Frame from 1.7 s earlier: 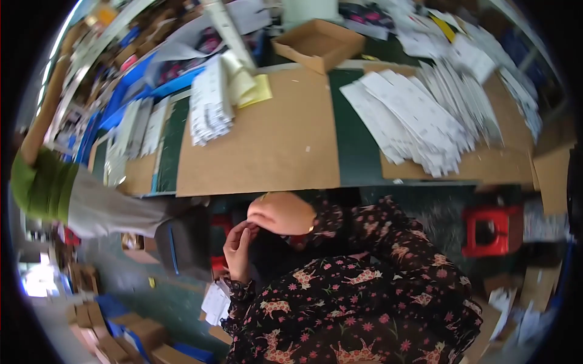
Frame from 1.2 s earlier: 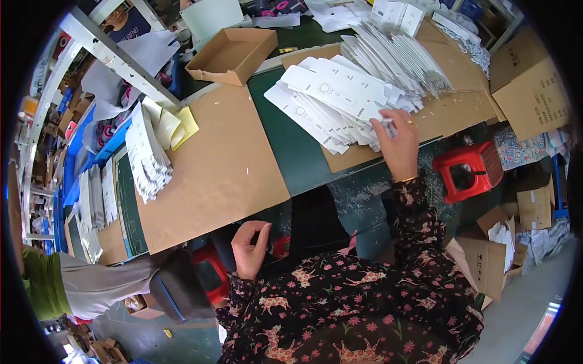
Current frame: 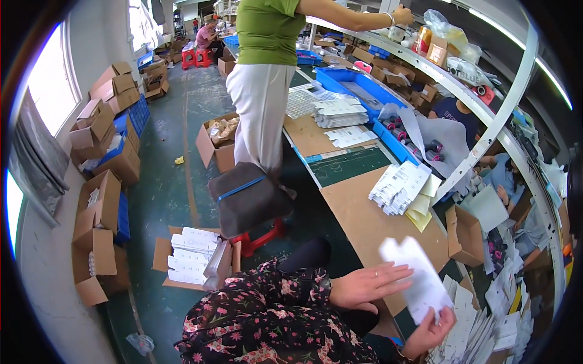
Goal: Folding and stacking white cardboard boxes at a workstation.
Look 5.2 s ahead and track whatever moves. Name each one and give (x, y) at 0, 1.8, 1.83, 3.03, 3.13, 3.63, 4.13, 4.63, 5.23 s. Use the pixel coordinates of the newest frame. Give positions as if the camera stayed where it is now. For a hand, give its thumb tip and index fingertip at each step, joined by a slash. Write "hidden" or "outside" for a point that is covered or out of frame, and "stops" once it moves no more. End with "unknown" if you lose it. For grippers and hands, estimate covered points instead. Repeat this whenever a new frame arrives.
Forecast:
white cardboard box: (419, 280) (357, 274) (356, 274) (339, 255) (342, 261) (351, 272) (359, 284) (347, 300) (354, 292)
left hand: (377, 311)/(408, 282) (344, 275)/(353, 255) (345, 274)/(353, 252) (331, 249)/(343, 235) (338, 258)/(348, 238) (345, 298)/(361, 264) (352, 303)/(359, 277) (341, 319)/(365, 288) (341, 311)/(365, 278)
right hand: (428, 311)/(446, 306) (359, 293)/(369, 284) (357, 291)/(367, 284) (346, 258)/(346, 253) (347, 259)/(349, 256) (361, 270)/(365, 264) (365, 286)/(370, 275) (353, 306)/(358, 298) (355, 296)/(365, 287)

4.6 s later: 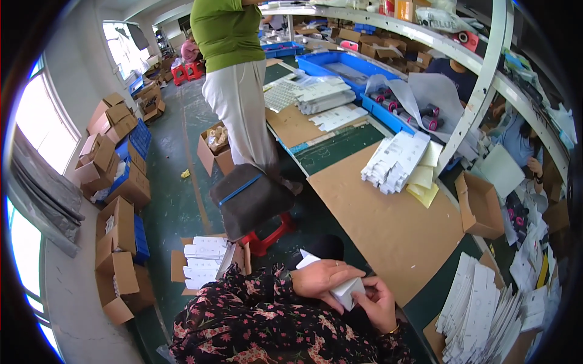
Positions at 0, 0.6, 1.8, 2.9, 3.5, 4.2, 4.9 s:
white cardboard box: (342, 287) (343, 278) (394, 251) hidden hidden hidden hidden
white cardboard box: (481, 308) (481, 308) (481, 308) (483, 300) (359, 260) (304, 286) (295, 252)
left hand: (340, 307)/(362, 271) (340, 298)/(359, 261) (358, 268)/(369, 250) (360, 277)/(363, 269) (351, 310)/(385, 276) (312, 314)/(336, 275) (289, 272)/(295, 235)
right hand: (354, 292)/(359, 282) (351, 281)/(362, 271) (353, 284)/(374, 264) (475, 327)/(494, 332) (395, 290)/(410, 277) (344, 292)/(345, 279) (306, 272)/(309, 244)

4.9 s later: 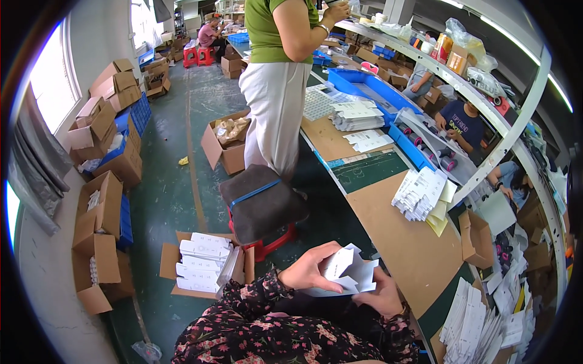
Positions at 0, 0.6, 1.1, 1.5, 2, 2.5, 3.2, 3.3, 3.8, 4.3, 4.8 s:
white cardboard box: (346, 273) (333, 233) (350, 233) (359, 254) (378, 269) (375, 273) (356, 288) (356, 289) (355, 290) (371, 290) (387, 287)
left hand: (340, 293)/(347, 257) (326, 240)/(320, 211) (346, 246)/(342, 219) (349, 252)/(359, 231) (373, 282)/(377, 249) (369, 295)/(373, 265) (354, 313)/(373, 273) (356, 312)/(373, 274) (357, 312)/(373, 275) (365, 310)/(380, 274) (371, 310)/(386, 270)
right hand: (359, 293)/(358, 267) (334, 256)/(347, 240) (341, 262)/(359, 241) (352, 277)/(371, 250) (379, 268)/(382, 263) (379, 277)/(382, 266) (360, 294)/(368, 285) (360, 294)/(370, 286) (360, 294)/(368, 288) (373, 295)/(381, 283) (383, 304)/(397, 282)

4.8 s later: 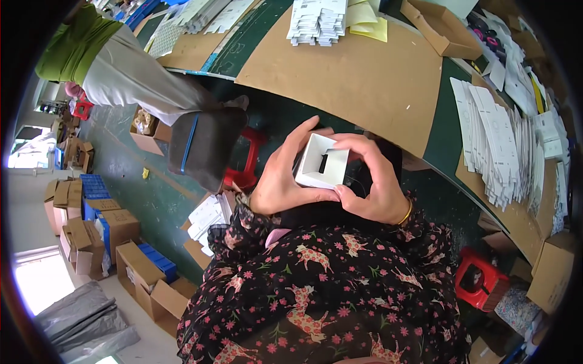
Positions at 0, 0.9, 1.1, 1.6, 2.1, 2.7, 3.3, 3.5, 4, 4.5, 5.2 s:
white cardboard box: (322, 163) (327, 177) (327, 179) (328, 181) (329, 177) (332, 179) (323, 159) (325, 172) (327, 185) (329, 178) (498, 73)
left hand: (336, 193)/(318, 133) (339, 206)/(327, 150) (338, 209)/(329, 153) (340, 212)/(332, 155) (343, 209)/(333, 153) (344, 211)/(332, 156) (339, 176)/(302, 145) (333, 188)/(305, 139) (326, 193)/(322, 156) (326, 188)/(319, 152) (321, 153)/(320, 136)
right hand: (341, 182)/(338, 142) (338, 164)/(339, 153) (335, 166)/(337, 160) (338, 167)/(343, 163) (340, 166)/(343, 159) (334, 182)/(340, 163) (329, 193)/(336, 170) (336, 195)/(340, 171) (341, 182)/(339, 162) (329, 200)/(328, 154) (510, 144)/(515, 138)

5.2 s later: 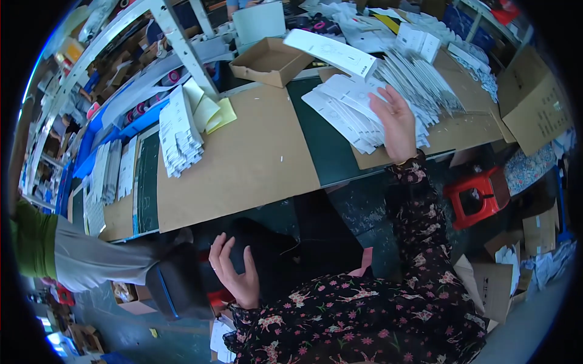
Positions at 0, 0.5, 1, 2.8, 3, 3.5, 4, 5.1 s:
white cardboard box: (330, 53) (353, 57) stops
white cardboard box: (366, 105) (367, 103) (380, 98) (242, 244) (227, 242) (232, 251) (233, 238) (240, 244)
left hand: (244, 250)/(231, 240) (266, 243)/(261, 237) (267, 243)/(262, 239) (264, 260)/(224, 243) (242, 248)/(206, 239) (235, 260)/(202, 250) (229, 268)/(198, 247) (251, 255)/(220, 232)
right hand: (375, 101)/(380, 88) (390, 135)/(398, 122) (405, 124)/(412, 114) (259, 244)/(245, 220) (243, 260)/(226, 225) (244, 253)/(230, 220) (242, 268)/(227, 227) (263, 266)/(240, 226)

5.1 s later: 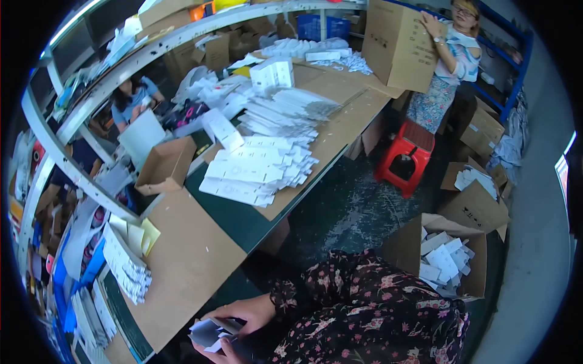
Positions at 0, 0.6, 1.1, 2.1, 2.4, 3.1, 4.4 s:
white cardboard box: (213, 333) (218, 324) (222, 323) (228, 326) (228, 327) (231, 325) (226, 334)
left hand: (222, 337)/(192, 331) (226, 327)/(197, 321) (228, 323)/(200, 319) (235, 326)/(208, 321) (235, 327)/(208, 323) (241, 327)/(211, 326) (221, 342)/(207, 331)
right hand: (238, 341)/(201, 319) (244, 337)/(210, 315) (246, 336)/(212, 311) (251, 336)/(220, 313) (252, 340)/(219, 317) (255, 334)/(225, 318) (232, 326)/(223, 327)

